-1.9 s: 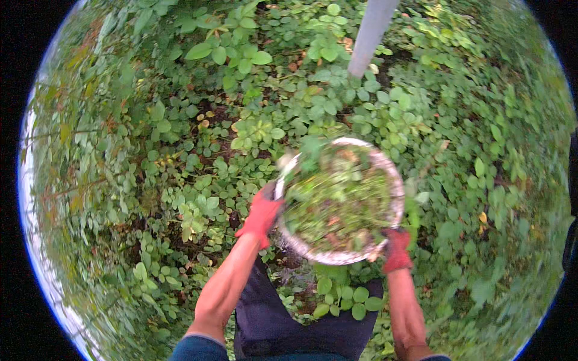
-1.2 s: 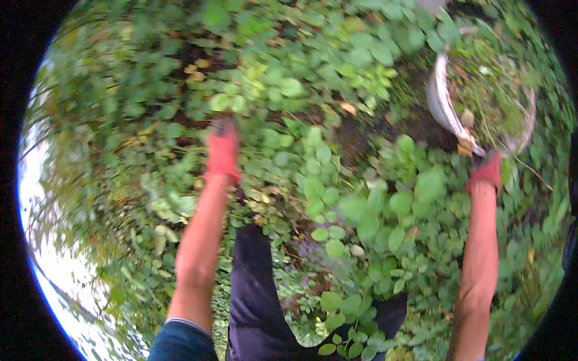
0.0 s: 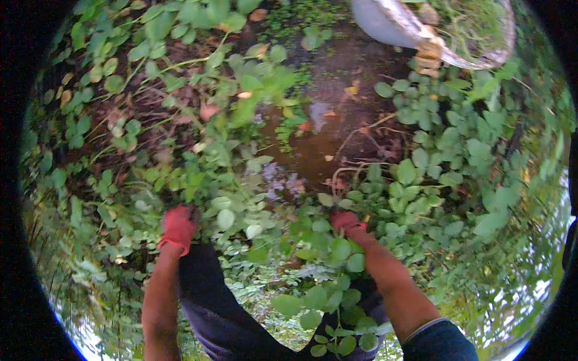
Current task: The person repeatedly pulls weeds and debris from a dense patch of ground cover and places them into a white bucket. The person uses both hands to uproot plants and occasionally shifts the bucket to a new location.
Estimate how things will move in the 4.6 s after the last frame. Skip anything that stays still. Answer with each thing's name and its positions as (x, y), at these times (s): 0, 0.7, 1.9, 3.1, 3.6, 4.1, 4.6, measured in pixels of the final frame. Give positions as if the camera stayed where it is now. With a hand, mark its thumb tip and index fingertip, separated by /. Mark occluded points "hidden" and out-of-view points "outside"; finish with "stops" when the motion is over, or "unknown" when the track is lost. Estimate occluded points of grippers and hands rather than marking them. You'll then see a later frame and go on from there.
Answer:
small uprooted weed: hidden hidden (185, 91) (185, 91) (185, 91) (200, 93) (182, 84)
left hand: (199, 214)/(192, 210) (202, 237)/(197, 232) (187, 112)/(181, 106) (189, 133)/(180, 128) stops
right hand: (332, 221)/(332, 212) (211, 70)/(231, 37) (203, 140)/(213, 120) (290, 63)/(291, 64) (245, 60)/(253, 58) (257, 67)/(261, 65) (258, 66)/(259, 61)

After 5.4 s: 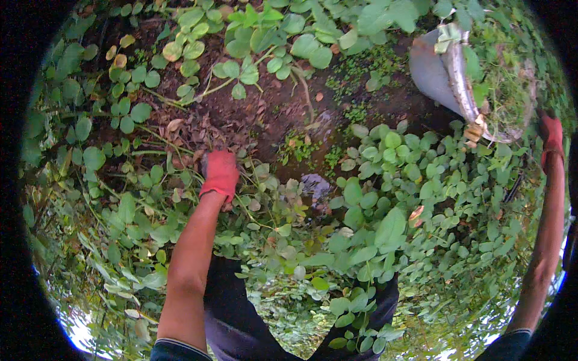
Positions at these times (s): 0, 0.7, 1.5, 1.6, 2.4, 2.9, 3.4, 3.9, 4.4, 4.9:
handful of small muddy weeds: (298, 147) (296, 138) (295, 141) (297, 142) (296, 141) (299, 140) (307, 169) (317, 207) (330, 182) (342, 159)
left hand: (229, 167)/(226, 162) (224, 198)/(219, 188) (226, 195)/(223, 180) (226, 194)/(223, 179) (224, 194)/(223, 182) (223, 193)/(220, 182) (227, 197)/(222, 183) (223, 192)/(217, 182) (222, 190)/(216, 182) (224, 188)/(218, 177)
right hand: (551, 117)/(552, 114) (294, 153)/(296, 139) (286, 151)/(296, 152) (286, 152)/(296, 151) (290, 151)/(297, 150) (297, 155)/(302, 152) (303, 183)/(307, 180) (308, 220)/(310, 214) (335, 213)/(339, 207) (329, 173)/(334, 164)

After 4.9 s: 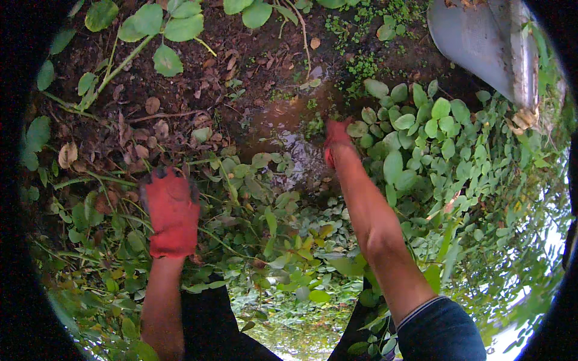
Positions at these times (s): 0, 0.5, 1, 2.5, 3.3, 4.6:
handful of small muddy weeds: (332, 121) (304, 123) (359, 86) (323, 3) outside (349, 12)
left hand: (187, 188)/(178, 174) (190, 188)/(179, 174) (193, 196)/(181, 179) (187, 176)/(175, 172) (181, 170)/(171, 167) (184, 167)/(173, 163)
right hand: (318, 138)/(323, 128) (291, 128)/(301, 132) (352, 104)/(359, 99) (312, 19)/(315, 9) (375, 5)/outside (344, 41)/(350, 29)

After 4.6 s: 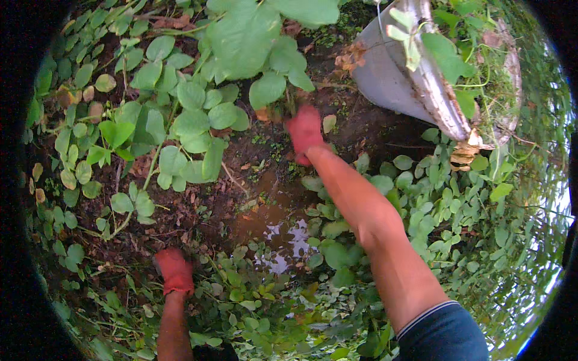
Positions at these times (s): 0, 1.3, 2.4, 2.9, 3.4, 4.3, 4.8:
handful of small muddy weeds: (294, 101) hidden (525, 64) hidden hidden hidden hidden
bunch of long dry stems: hidden hidden hidden hidden (76, 195) (122, 171) (103, 131)
left hand: (187, 261)/(178, 259) (195, 252)/(192, 251) (209, 285)/(194, 268) (76, 206)/(73, 207) (74, 189)/(71, 179) (120, 107)/(116, 98) (124, 112)/(124, 110)
right hand: (296, 132)/(300, 118) (377, 173)/(380, 164) (529, 78)/(525, 61) (419, 121)/(429, 90) (429, 127)/(439, 103) (422, 136)/(435, 108) (426, 141)/(437, 112)

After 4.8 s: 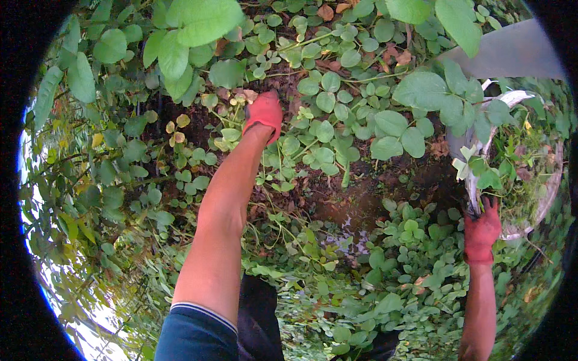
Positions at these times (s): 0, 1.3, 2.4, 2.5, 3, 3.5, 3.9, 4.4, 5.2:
white plastic bucket: (506, 165) (506, 165) (506, 165) (506, 165) (506, 165) (506, 165) (506, 165) (506, 165) (489, 161)
bunch of long dry stems: (250, 108) (393, 150) (517, 167) stops
left hand: (274, 103)/(273, 101) (434, 174)/(440, 139) (547, 120)/outside unknown
right hand: (470, 212)/(485, 196) (460, 212)/(475, 192) (447, 203)/(463, 190) (444, 200)/(460, 188) (443, 196)/(453, 190) (456, 192)/(460, 190) (454, 202)/(455, 190) (492, 269)/(497, 248) (467, 214)/(467, 210)

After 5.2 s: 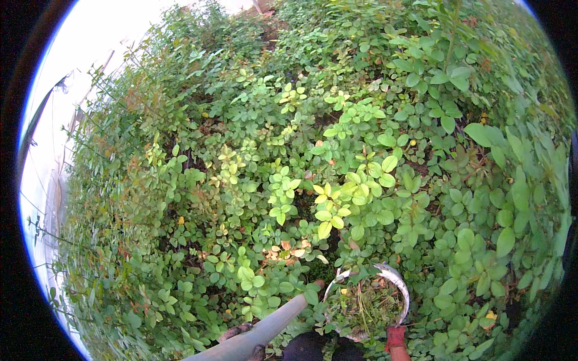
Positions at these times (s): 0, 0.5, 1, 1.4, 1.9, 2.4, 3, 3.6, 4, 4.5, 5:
white plastic bucket: (367, 302) (367, 288) (358, 231) (323, 175) (317, 176) (327, 192) stops
left hand: (257, 328)/(234, 310) (259, 333)/(239, 318) (255, 333)/(238, 320) (241, 341)/(226, 331) (294, 301)/(284, 293) (320, 277)/(311, 269) (416, 298)/(417, 274) (422, 320)/(431, 314) (427, 296)/(433, 293) (424, 276)/(437, 283) (423, 275)/(442, 283)
right hand: (389, 322)/(393, 318) (391, 315)/(393, 311) (381, 262)/(378, 263) (337, 199)/(340, 204) (325, 198)/(328, 198) (393, 296)/(402, 285) (391, 321)/(395, 315) (422, 338)/(428, 333) (425, 342)/(432, 336) (427, 343)/(435, 339) (429, 339)/(437, 335)

